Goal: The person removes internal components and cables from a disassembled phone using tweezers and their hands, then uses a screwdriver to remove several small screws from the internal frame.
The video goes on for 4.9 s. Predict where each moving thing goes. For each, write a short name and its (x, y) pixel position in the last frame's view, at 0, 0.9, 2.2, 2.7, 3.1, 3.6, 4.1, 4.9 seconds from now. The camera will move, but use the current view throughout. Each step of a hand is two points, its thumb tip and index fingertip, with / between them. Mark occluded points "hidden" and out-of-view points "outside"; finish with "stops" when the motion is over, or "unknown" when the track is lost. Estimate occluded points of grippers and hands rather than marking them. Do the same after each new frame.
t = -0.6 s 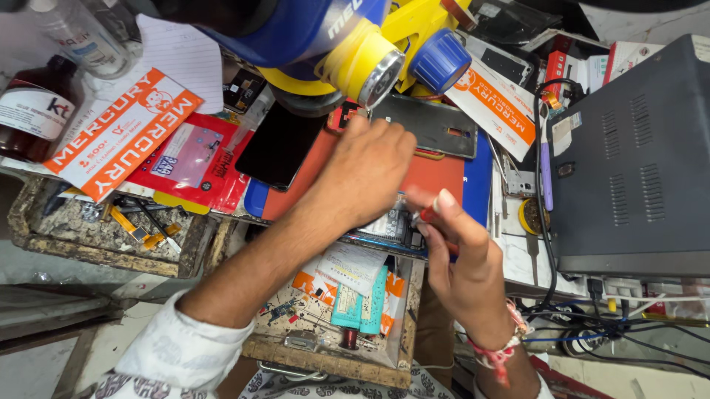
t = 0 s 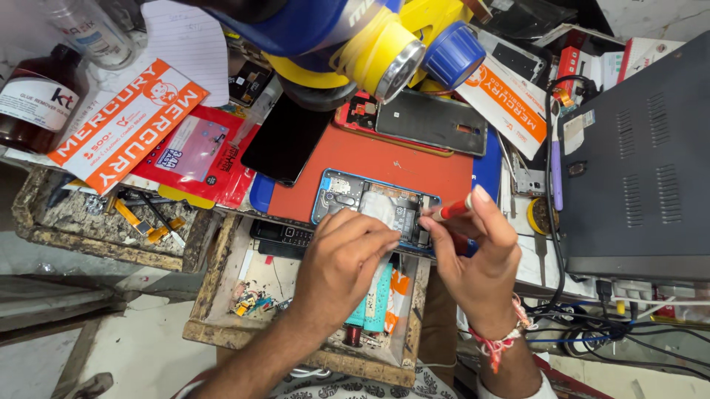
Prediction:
red and white precision screwdriver: (453, 209) (490, 249) (454, 243) (457, 229) (454, 233) (440, 238) (446, 238) (530, 262)
left hand: (389, 245)/(395, 236) (419, 267)/(409, 263) (420, 260)/(415, 241) (416, 250)/(417, 219) (394, 210)/(403, 189) (412, 152)/(413, 149) (411, 157)/(411, 153) (438, 277)/(436, 267)
right hand: (430, 221)/(478, 192) (448, 252)/(543, 229) (430, 244)/(485, 226) (430, 234)/(478, 221) (427, 234)/(471, 226) (422, 243)/(459, 231) (431, 241)/(469, 232) (501, 259)/(599, 256)

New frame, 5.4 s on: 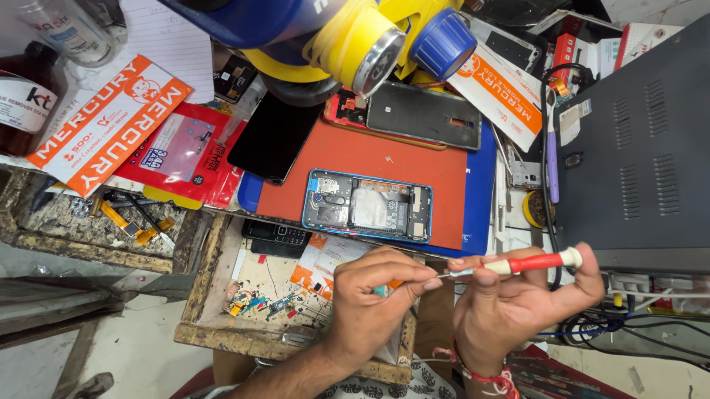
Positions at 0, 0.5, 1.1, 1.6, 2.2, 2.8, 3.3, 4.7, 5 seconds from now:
red and white precision screwdriver: (517, 265) (499, 252) (466, 247) (456, 245) (453, 243) (443, 233) (455, 229) (473, 294) (471, 278)
left hand: (432, 284)/(432, 276) (424, 262)/(425, 252) (426, 255)/(424, 243) (414, 249)/(424, 234) (357, 139)/(356, 137) (361, 139)/(356, 133) (407, 244)/(397, 238) (407, 287)/(406, 282) (414, 276)/(410, 270)
right hand: (485, 259)/(577, 250) (469, 249)/(556, 248) (447, 245)/(497, 245) (436, 247)/(490, 246) (431, 240)/(468, 235) (431, 239)/(465, 224) (439, 231)/(478, 215) (443, 283)/(515, 286) (438, 274)/(519, 274)

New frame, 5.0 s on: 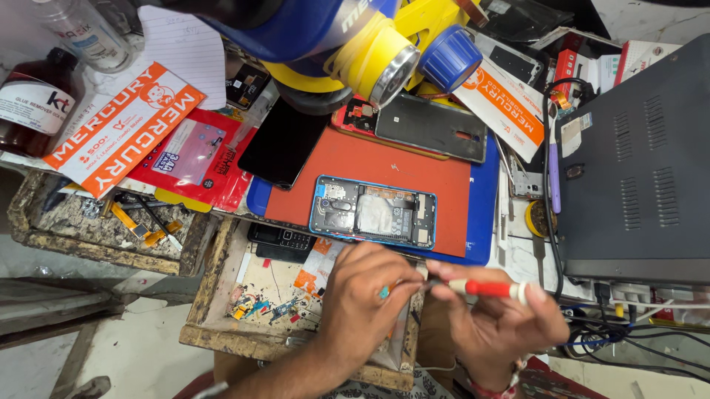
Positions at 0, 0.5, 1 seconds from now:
red and white precision screwdriver: (477, 287) (468, 197) (463, 204)
left hand: (421, 284)/(417, 278) (431, 248)/(421, 209) (422, 259)/(408, 197)
right hand: (444, 282)/(524, 284) (446, 208)/(509, 176) (438, 208)/(480, 193)

